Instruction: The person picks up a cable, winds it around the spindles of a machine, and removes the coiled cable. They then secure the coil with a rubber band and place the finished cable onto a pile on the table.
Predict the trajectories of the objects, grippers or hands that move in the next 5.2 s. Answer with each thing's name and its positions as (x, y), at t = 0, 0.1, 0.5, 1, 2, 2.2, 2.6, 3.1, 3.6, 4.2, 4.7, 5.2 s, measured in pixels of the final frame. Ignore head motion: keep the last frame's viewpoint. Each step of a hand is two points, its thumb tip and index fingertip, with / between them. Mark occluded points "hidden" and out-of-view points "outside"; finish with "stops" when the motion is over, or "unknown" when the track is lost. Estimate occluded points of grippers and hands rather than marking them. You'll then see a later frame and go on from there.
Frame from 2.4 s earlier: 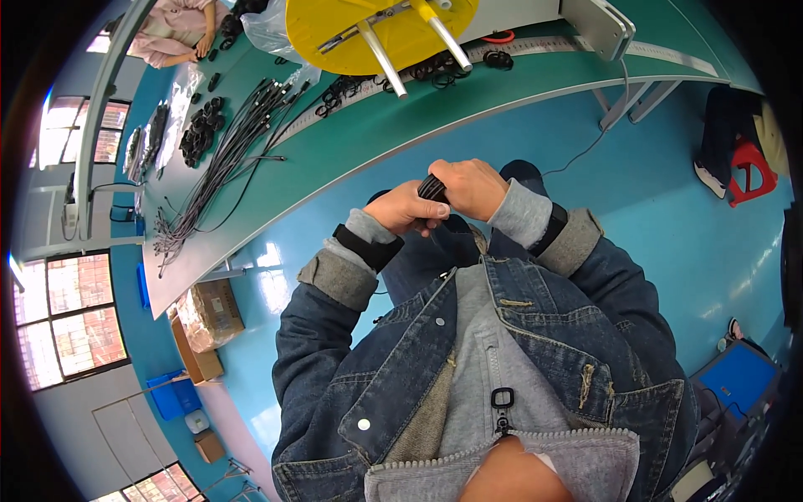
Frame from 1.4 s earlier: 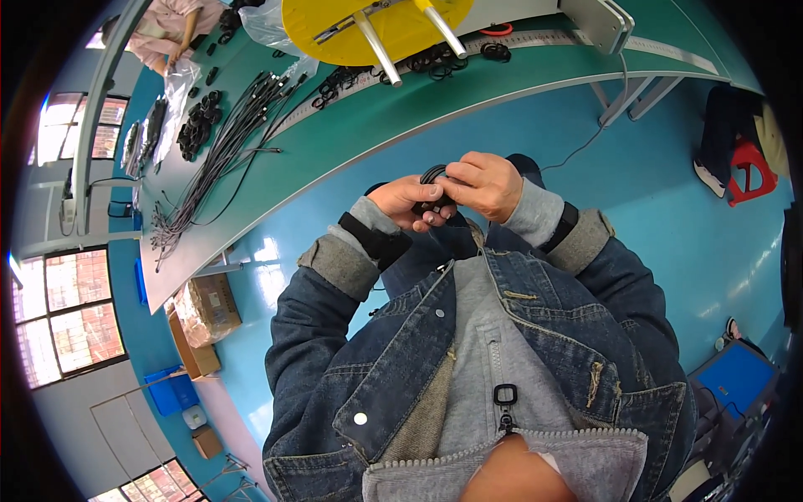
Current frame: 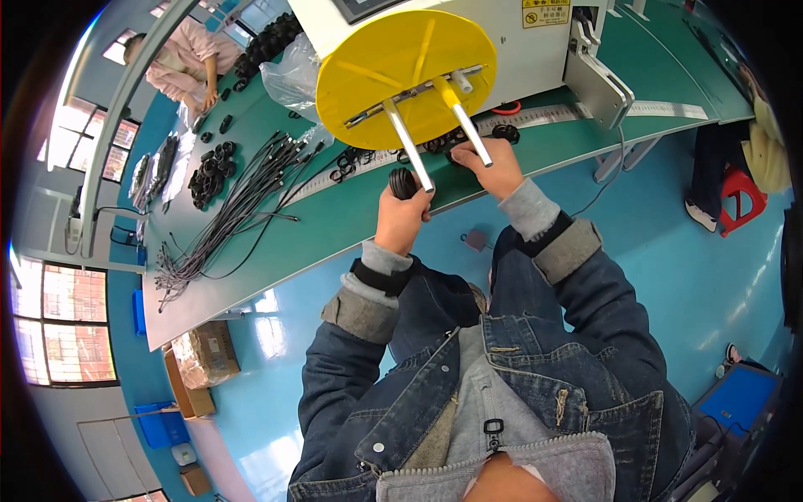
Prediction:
black cable: (403, 183) (406, 175) (410, 188) (385, 170) (419, 234) (442, 249) (425, 258) (430, 256) (408, 251) (337, 248) (298, 239) hidden
black rubber band: (453, 156) (447, 166) (449, 195) (449, 163) (457, 230) (458, 238) (430, 255) (430, 254) (408, 250) (337, 248) (298, 239) hidden
left hand: (434, 190)/(427, 190) (438, 182)/(431, 180) (435, 195)/(430, 186) (406, 174)/(397, 161) (444, 248)/(441, 233) (459, 276)/(458, 256) (420, 240)/(449, 246) (413, 223)/(453, 238) (390, 220)/(423, 235) (308, 227)/(331, 226) (260, 229)/(280, 227) (214, 188)/(207, 191)
right hand: (454, 154)/(456, 153) (452, 160)/(453, 166) (464, 181)/(458, 189) (458, 151)/(450, 157) (461, 243)/(445, 228) (459, 257)/(442, 224) (440, 273)/(441, 239) (439, 262)/(430, 237) (460, 245)/(461, 226) (477, 263)/(478, 265) stops

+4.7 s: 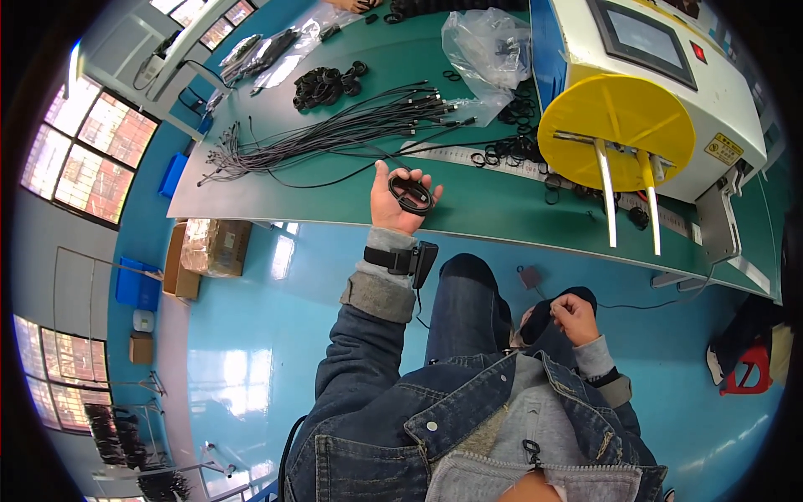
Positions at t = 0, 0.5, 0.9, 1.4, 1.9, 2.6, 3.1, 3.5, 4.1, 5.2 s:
black cable: (333, 152) (333, 152) (368, 152) (398, 255) (378, 237) hidden hidden (371, 254) (556, 371) (579, 170)
left hand: (374, 164)/(400, 175) (335, 97)/(324, 96) (369, 157)/(373, 149) (485, 294)/(499, 287) (326, 103)/(325, 98) (323, 72)/(314, 73) (342, 67)/(333, 72) (416, 107)/(426, 94) (552, 386)/(581, 366) (573, 162)/(574, 155)
right hand: (554, 306)/(553, 309) (550, 308)/(549, 312) (539, 305)/(538, 309) (556, 309)/(550, 287) (556, 304)/(545, 302) (553, 285)/(552, 286) (546, 281)/(545, 281) (540, 315)/(537, 309) (645, 352)/(645, 337) (630, 174)/(639, 176)

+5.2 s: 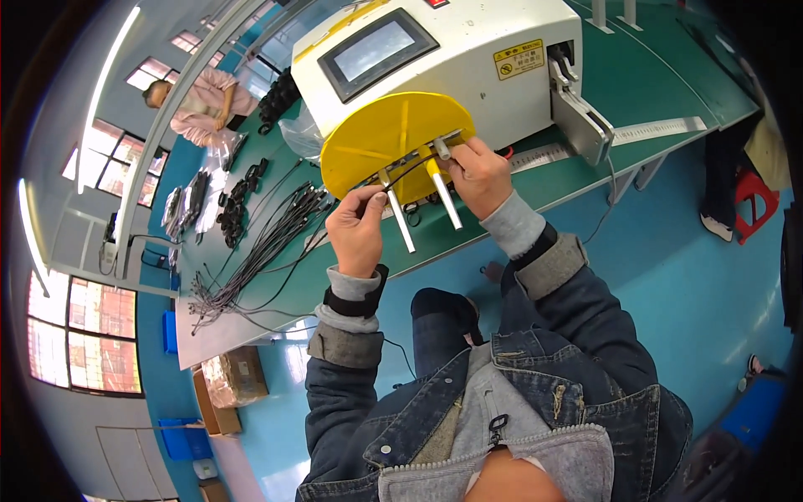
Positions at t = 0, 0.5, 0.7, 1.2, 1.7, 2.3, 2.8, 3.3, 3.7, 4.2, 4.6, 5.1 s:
black cable: (324, 236) (322, 244) (319, 246) (385, 211) (420, 190) (429, 193) (438, 198) (447, 204) (464, 305) (459, 315) (410, 297) (412, 281)
left hand: (382, 197)/(382, 190) (384, 193)/(385, 183) (377, 201)/(378, 191) (382, 223)/(376, 210) (409, 222)/(402, 209) (423, 206)/(394, 172) (434, 211)/(416, 192) (450, 222)/(430, 223) (470, 315)/(465, 291) (470, 332)/(467, 329) (423, 299)/(429, 298) (431, 288)/(430, 278)
right hand: (446, 161)/(455, 157) (504, 235)/(513, 234) (518, 264)/(525, 264) (508, 274)/(513, 274) (500, 262)/(503, 262) (441, 203)/(460, 144) (431, 213)/(447, 177) (440, 213)/(452, 197) (468, 291)/(471, 280) (460, 312)/(464, 301) (420, 236)/(418, 222) (432, 281)/(435, 288)

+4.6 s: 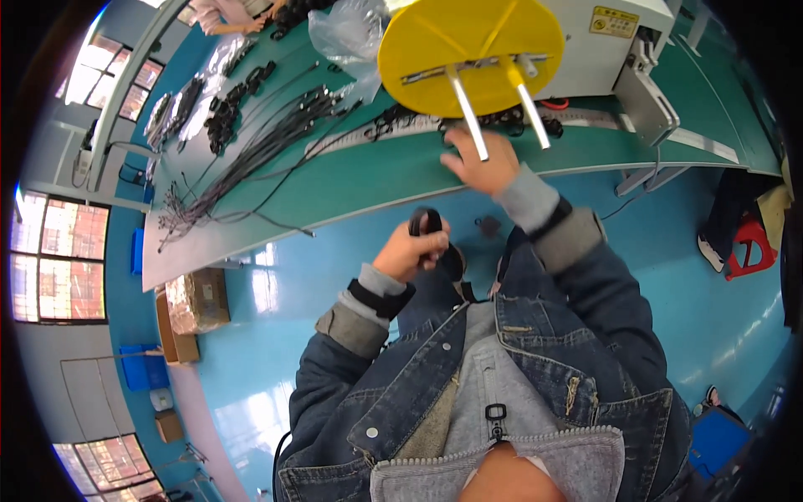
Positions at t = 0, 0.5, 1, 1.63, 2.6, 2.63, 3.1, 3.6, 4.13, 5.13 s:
black cable: (425, 227) (434, 208) (458, 233) (434, 231) hidden hidden hidden hidden hidden hidden
black cable: (251, 212) (251, 212) (251, 212) (251, 212) (257, 219) (255, 221) (314, 246) (370, 112) (370, 113) (497, 88)
black rubber band: hidden (455, 212) (499, 223) (434, 227) hidden hidden hidden hidden hidden hidden
left hand: (442, 232)/(446, 232) (457, 220)/(456, 209) (477, 252)/(475, 239) (442, 234)/(454, 221) (280, 235)/(282, 217) (280, 235)/(281, 219) (458, 247)/(466, 234) (448, 104)/(448, 96) (439, 90)/(439, 84) (450, 127)/(443, 113)
right hand: (448, 162)/(448, 146) (460, 212)/(460, 221) (496, 247)/(488, 241) (488, 239)/(484, 233) (503, 255)/(500, 257) (499, 255)/(496, 257) (513, 248)/(506, 224) (531, 102)/(542, 101) (546, 136)/(557, 133) (553, 216)/(553, 217)

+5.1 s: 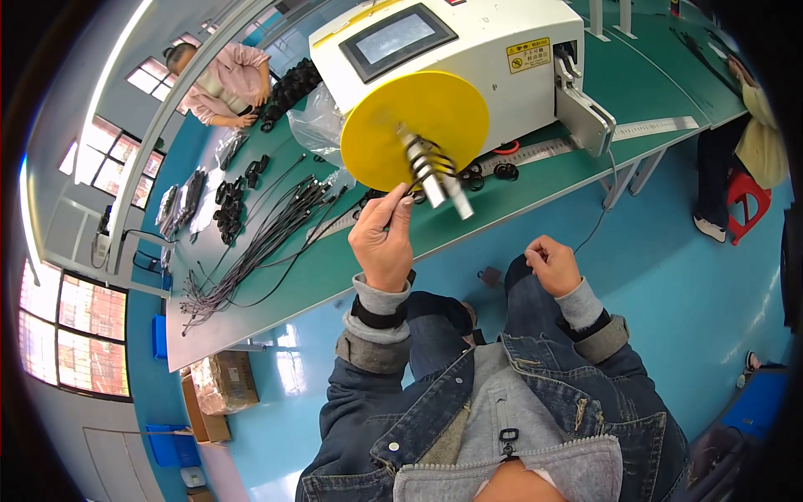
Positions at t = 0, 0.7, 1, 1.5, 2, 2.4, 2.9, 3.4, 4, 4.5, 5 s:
black cable: (427, 166) (448, 164) (451, 165) (460, 165) (486, 210) (464, 269) (467, 285) (435, 274) (385, 219) (412, 220) (400, 211)
left hand: (410, 201)/(403, 191) (440, 195)/(429, 184) (438, 189)/(407, 148) (448, 189)/(437, 175) (469, 235)/(454, 217) (470, 274)/(478, 267) (477, 302)/(473, 304) (460, 286)/(456, 286) (415, 214)/(411, 216) (434, 224)/(427, 216) (428, 216)/(422, 213)
right hand: (530, 251)/(531, 253) (467, 196)/(473, 183) (456, 189)/(467, 128) (444, 197)/(463, 154) (471, 222)/(481, 208) (464, 256)/(466, 242) (466, 283)/(469, 269) (437, 218)/(434, 206) (433, 218)/(429, 215) stops

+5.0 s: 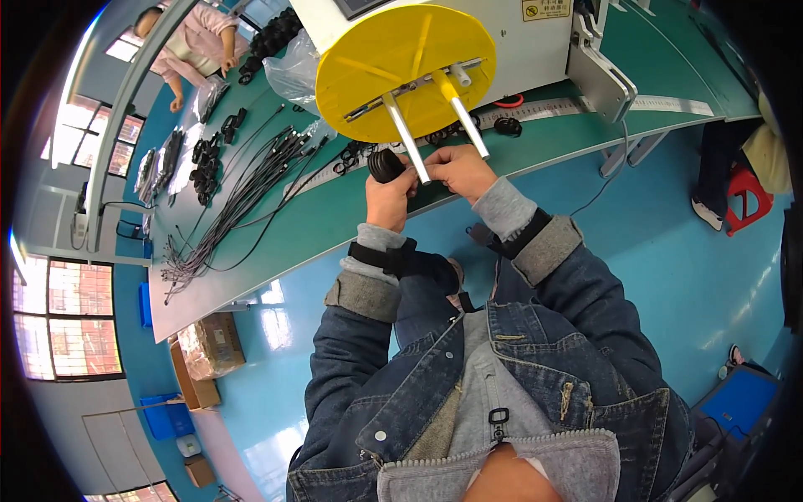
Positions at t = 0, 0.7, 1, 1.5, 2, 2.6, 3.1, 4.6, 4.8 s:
black cable: (385, 166) (353, 182) (374, 203) (418, 234) (438, 243) (413, 238) (327, 236) hidden hidden
black cable: hidden hidden hidden hidden hidden hidden (241, 229) (308, 288) (311, 278)
black rubber band: (418, 167) (413, 176) (402, 204) (446, 217) (436, 242) (414, 237) hidden hidden hidden
left hand: (417, 170)/(410, 167) (378, 191)/(375, 176) (402, 215)/(396, 198) (433, 262)/(437, 247) (451, 273)/(457, 255) (395, 229)/(430, 227) (314, 213)/(324, 219) (364, 277)/(370, 263) (367, 270)/(376, 257)
right hand: (422, 172)/(424, 169) (416, 176)/(416, 175) (413, 208)/(410, 208) (455, 226)/(436, 206) (453, 269)/(425, 239) (468, 218)/(468, 215) (499, 259)/(500, 264) (515, 243)/(525, 232) (524, 209)/(531, 193)

